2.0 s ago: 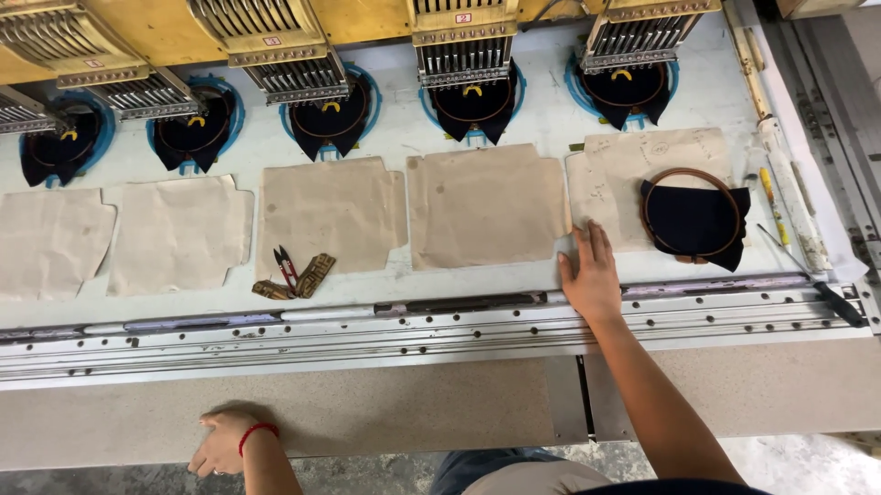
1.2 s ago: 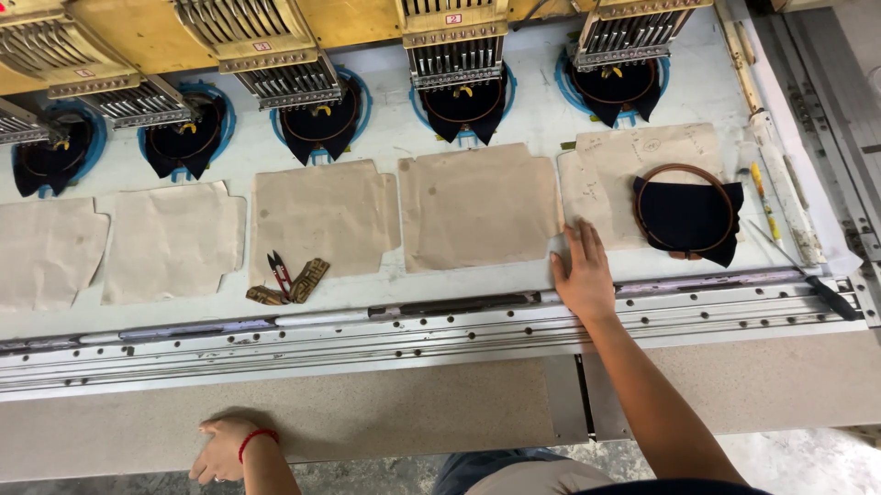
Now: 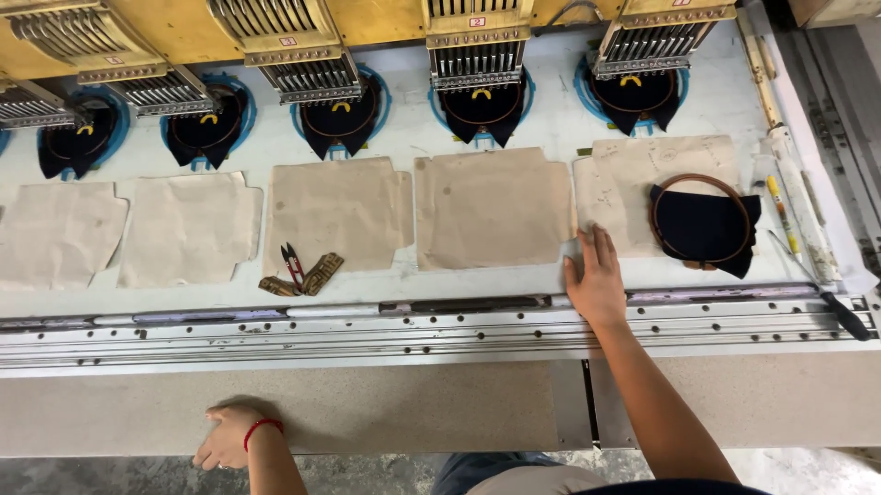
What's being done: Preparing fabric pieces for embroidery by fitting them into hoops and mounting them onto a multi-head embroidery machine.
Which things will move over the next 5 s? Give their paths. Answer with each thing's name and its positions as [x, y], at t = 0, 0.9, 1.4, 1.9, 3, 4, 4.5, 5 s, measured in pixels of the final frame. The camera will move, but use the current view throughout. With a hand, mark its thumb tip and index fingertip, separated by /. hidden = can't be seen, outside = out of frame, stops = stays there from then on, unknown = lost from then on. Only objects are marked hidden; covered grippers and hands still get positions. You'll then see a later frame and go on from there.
left hand: [203, 416]/[193, 470] [202, 417]/[194, 469] [202, 416]/[192, 469] [208, 411]/[197, 464] outside outside outside outside
right hand: [567, 259]/[581, 230] [570, 260]/[586, 229] [570, 260]/[583, 231] [571, 259]/[584, 228] [174, 424]/[161, 419] outside outside outside

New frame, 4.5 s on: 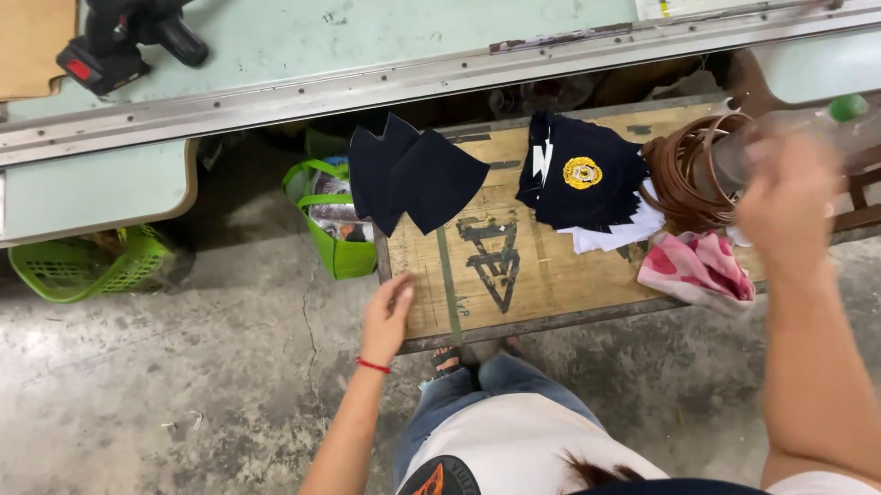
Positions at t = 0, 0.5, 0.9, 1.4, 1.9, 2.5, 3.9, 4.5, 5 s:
brown outer embroidery hoop ring: [796, 85] [493, 243] stops
brown inner embroidery hoop ring: [796, 85] [493, 242] [497, 237] [500, 236] [626, 234] stops
navy fabric piece: [440, 179] [440, 179] [440, 179] [440, 179] [447, 178] [416, 181] [479, 256] [494, 250] [495, 253]
left hand: [412, 291]/[413, 274] [464, 271]/[449, 253] [465, 262]/[451, 239] [474, 273]/[451, 252] [410, 202]/[389, 193] [378, 199]/[362, 196] [468, 281]/[450, 275] [466, 275]/[449, 269] [456, 271]/[457, 252]
right hand: [754, 156]/[743, 146] [530, 228]/[531, 210] [528, 249]/[534, 218] [535, 247]/[538, 218] [648, 248]/[663, 229] [639, 245]/[653, 215] [523, 264]/[525, 258] [533, 271]/[532, 255] [564, 267]/[578, 242]

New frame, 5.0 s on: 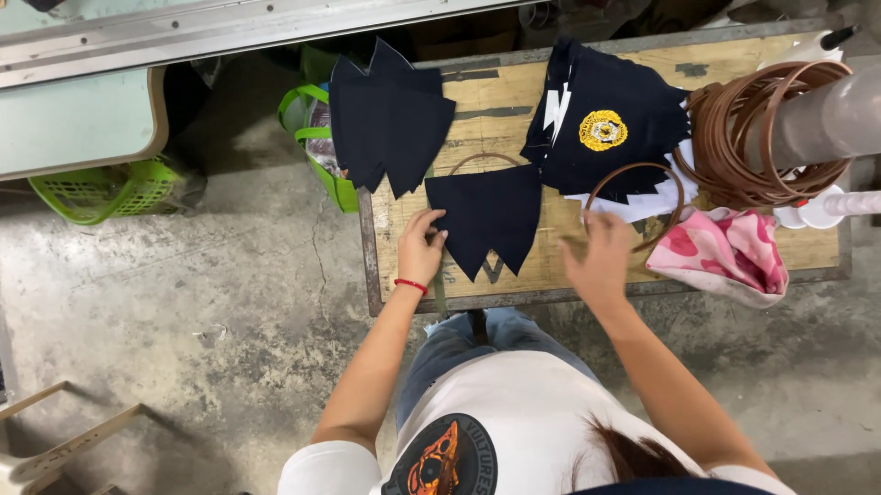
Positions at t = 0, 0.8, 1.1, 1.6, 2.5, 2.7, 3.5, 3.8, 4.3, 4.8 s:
brown inner embroidery hoop ring: [635, 206] [486, 203] stops
left hand: [443, 232]/[445, 211] [441, 232]/[436, 196] [433, 221]/[442, 189] [441, 218]/[442, 188] [449, 227]/[443, 194] [452, 226]/[440, 190] [460, 235]/[440, 185] [466, 244]/[441, 184] stops
right hand: [560, 240]/[579, 213] [499, 248]/[496, 232] [533, 214]/[533, 178] [511, 229]/[529, 180] [509, 240]/[521, 189] [510, 237]/[523, 190] [507, 239]/[524, 187] stops

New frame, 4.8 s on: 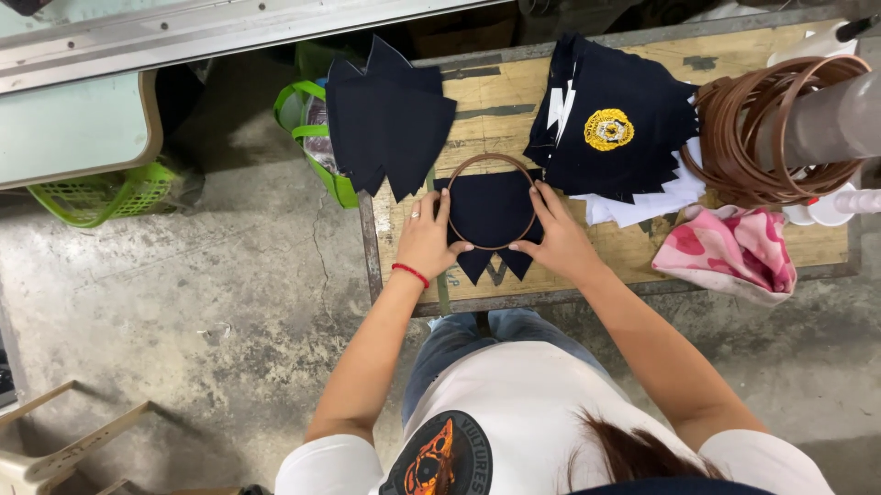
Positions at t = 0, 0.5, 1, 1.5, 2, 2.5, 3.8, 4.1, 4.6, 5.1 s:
brown outer embroidery hoop ring: [491, 201] [491, 201] [491, 201] [491, 201] [494, 205] [547, 369] outside outside hidden hidden
brown inner embroidery hoop ring: [491, 202] [493, 201] [494, 200] [494, 203] [496, 207] [554, 382] outside outside hidden hidden
navy fabric piece: [490, 220] [490, 220] [490, 220] [490, 220] [493, 223] [531, 379] outside outside hidden hidden
left hand: [473, 249]/[447, 192] [470, 251]/[448, 192] [471, 253]/[450, 195] [466, 242]/[432, 190] [454, 218]/[437, 218] [528, 308]/[538, 298] outside outside [474, 389]/[487, 371] [455, 314]/[461, 293]
right hand: [511, 247]/[530, 190] [517, 250]/[520, 199] [519, 244]/[518, 203] [526, 236]/[542, 199] [530, 212]/[541, 212] [578, 391]/[585, 365] outside outside [571, 471]/[567, 456] [750, 216]/[798, 191]

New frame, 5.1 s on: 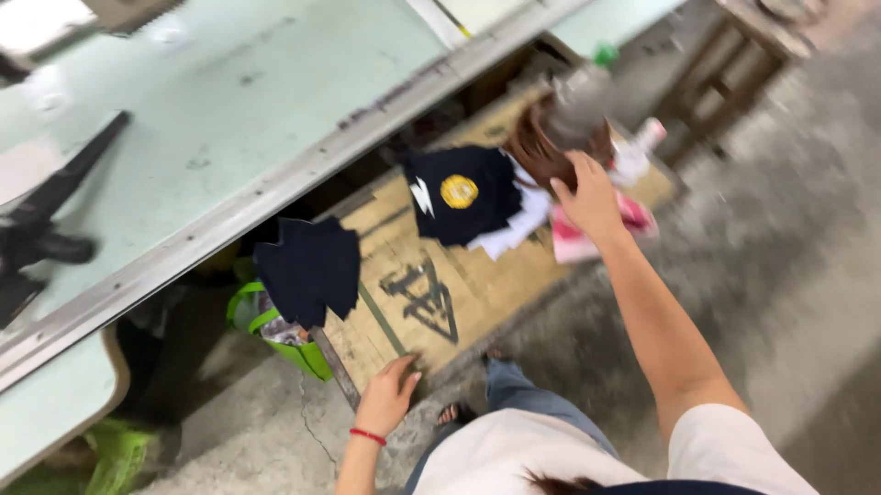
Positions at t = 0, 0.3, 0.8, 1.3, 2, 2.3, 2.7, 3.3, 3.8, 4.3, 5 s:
brown outer embroidery hoop ring: hidden hidden [587, 29] [453, 289] [417, 290] [418, 284] [418, 278] stops
brown inner embroidery hoop ring: hidden hidden [590, 31] [456, 288] [519, 254] [513, 265] stops
navy fabric piece: [322, 269] [322, 269] [322, 269] [322, 269] [322, 269] [322, 269] [322, 269] [329, 261] [325, 255] [395, 243] [425, 294]
left hand: [417, 371]/[416, 354] [417, 354]/[411, 339] [406, 323]/[389, 303] [412, 311]/[402, 296] [392, 319]/[383, 316] [392, 311]/[381, 307] [405, 313]/[380, 300] [368, 276]/[346, 261] [358, 263]/[346, 260] [350, 250]/[356, 247] [394, 319]/[397, 327]
right hand: [555, 181]/[567, 153] [537, 166]/[556, 171] [579, 98]/[598, 114] [456, 238]/[461, 255] [516, 299]/[519, 293] [497, 294]/[493, 269] [460, 291]/[448, 265] [461, 276]/[453, 255] [467, 277]/[461, 262] [448, 242]/[436, 240] [462, 280]/[460, 263]

